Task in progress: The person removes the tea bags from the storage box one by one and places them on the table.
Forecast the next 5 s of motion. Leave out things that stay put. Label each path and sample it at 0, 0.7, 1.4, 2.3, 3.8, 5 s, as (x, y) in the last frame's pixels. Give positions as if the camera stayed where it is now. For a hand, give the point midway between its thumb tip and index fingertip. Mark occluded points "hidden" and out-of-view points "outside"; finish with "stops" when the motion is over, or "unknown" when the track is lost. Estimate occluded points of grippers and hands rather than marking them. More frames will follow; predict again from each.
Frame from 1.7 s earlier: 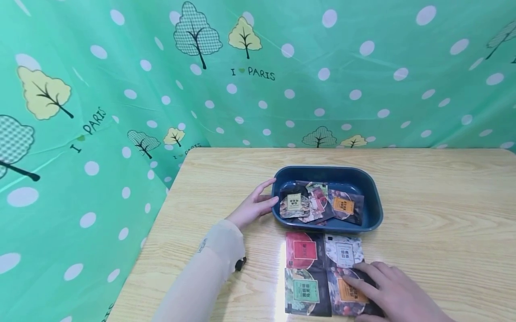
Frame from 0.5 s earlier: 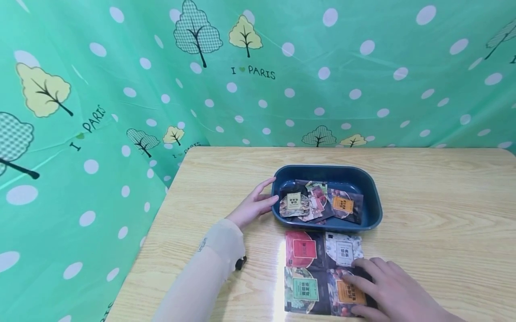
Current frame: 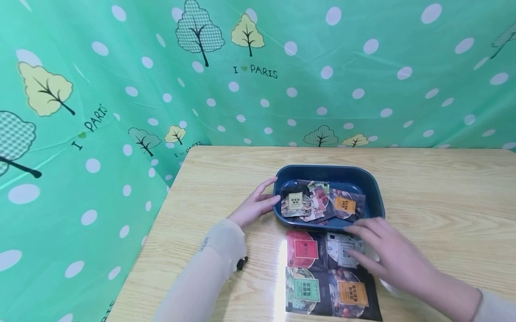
dark tea bag with orange label: (347, 206) (347, 206) (342, 205) (340, 204) (339, 205) (341, 196)
right hand: (344, 244) (340, 205) (329, 206) (331, 203) (328, 208) (334, 197)

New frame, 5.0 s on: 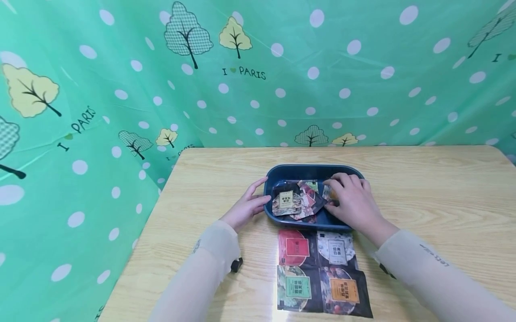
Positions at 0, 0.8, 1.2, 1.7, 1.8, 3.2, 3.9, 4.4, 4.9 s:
dark tea bag with orange label: (330, 193) (332, 192) (334, 185) (339, 181) (340, 181) (371, 254) (371, 254) (371, 254) (368, 261)
right hand: (324, 195) (327, 191) (329, 188) (333, 186) (334, 186) (358, 263) (357, 261) (354, 260) (351, 248)

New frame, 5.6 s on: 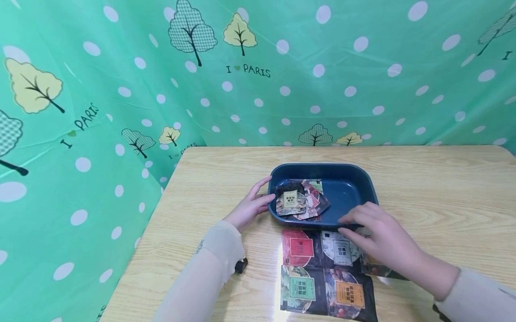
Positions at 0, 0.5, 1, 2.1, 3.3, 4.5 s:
dark tea bag with pale yellow label: (290, 199) (290, 199) (290, 199) (292, 199) (292, 191) (301, 193)
right hand: (339, 231) (318, 213) (305, 204) (300, 197) (303, 186) (314, 183)

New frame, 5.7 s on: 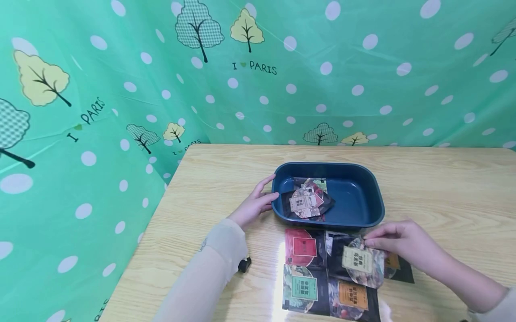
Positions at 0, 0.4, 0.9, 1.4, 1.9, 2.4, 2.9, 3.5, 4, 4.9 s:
dark tea bag with pale yellow label: (357, 260) (385, 285) (406, 303) (404, 303) (407, 303) (406, 301) (404, 299) stops
right hand: (367, 245) (392, 266) (412, 283) (409, 285) (409, 281) (408, 282) (408, 280) (393, 256) (369, 236) (332, 200)

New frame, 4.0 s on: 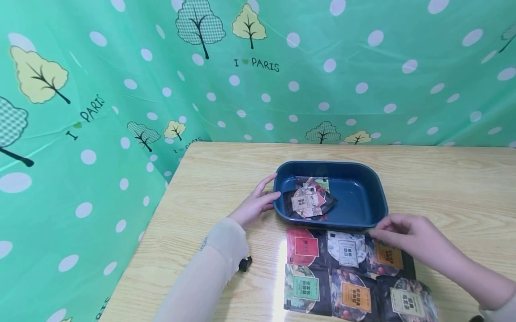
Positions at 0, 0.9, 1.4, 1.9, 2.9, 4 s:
dark tea bag with pale pink label: (308, 202) (308, 202) (305, 201) (304, 201) (299, 198) (299, 190)
right hand: (372, 237) (335, 199) (320, 196) (315, 201) (306, 207) (313, 196)

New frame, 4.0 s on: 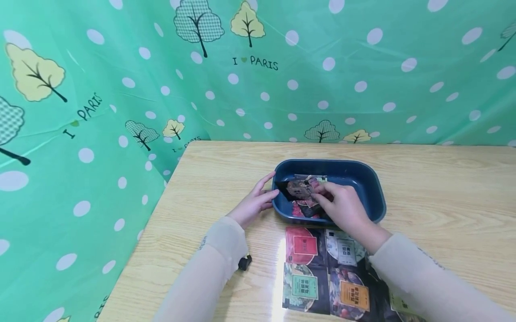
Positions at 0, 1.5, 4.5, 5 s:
dark tea bag with pale pink label: (298, 189) (353, 199) (429, 259) (428, 258)
right hand: (312, 195) (366, 209) (456, 272) unknown

